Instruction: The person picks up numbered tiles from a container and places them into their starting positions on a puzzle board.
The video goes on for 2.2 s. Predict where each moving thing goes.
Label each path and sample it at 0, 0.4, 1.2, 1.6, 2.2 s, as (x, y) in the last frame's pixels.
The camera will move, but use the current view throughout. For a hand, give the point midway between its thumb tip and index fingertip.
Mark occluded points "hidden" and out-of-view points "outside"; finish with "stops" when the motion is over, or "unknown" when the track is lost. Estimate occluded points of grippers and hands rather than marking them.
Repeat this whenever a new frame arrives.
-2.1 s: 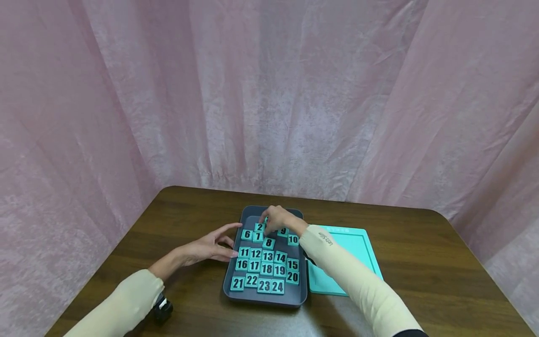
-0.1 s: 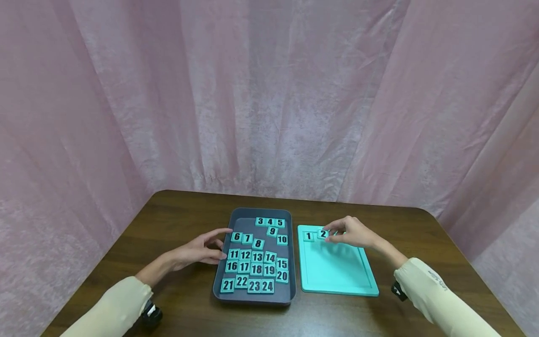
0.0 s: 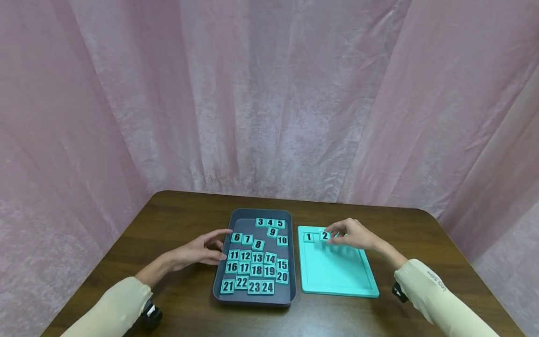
right hand: (323, 236) (323, 237) (317, 236) (319, 237) (300, 217)

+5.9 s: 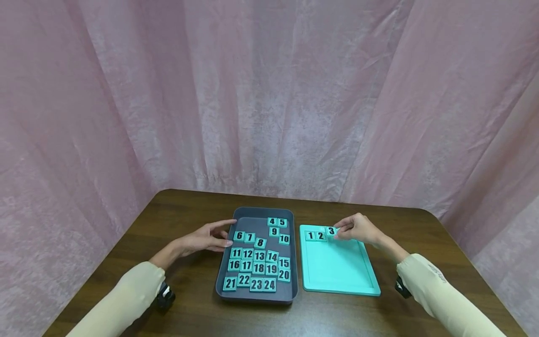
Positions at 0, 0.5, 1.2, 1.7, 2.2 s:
right hand: (332, 232) (333, 236) (331, 236) (330, 231) (295, 212)

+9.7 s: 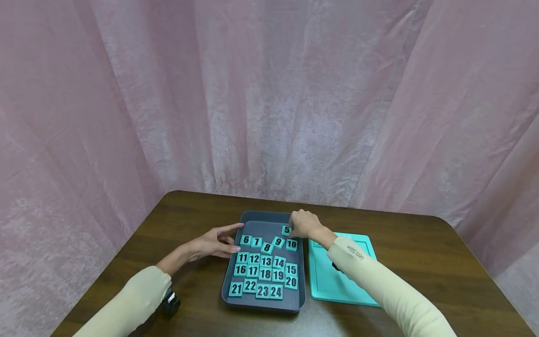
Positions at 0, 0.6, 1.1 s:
teal number 5 tile: (286, 230) (288, 225) (302, 223)
right hand: (285, 231) (288, 226) (302, 225)

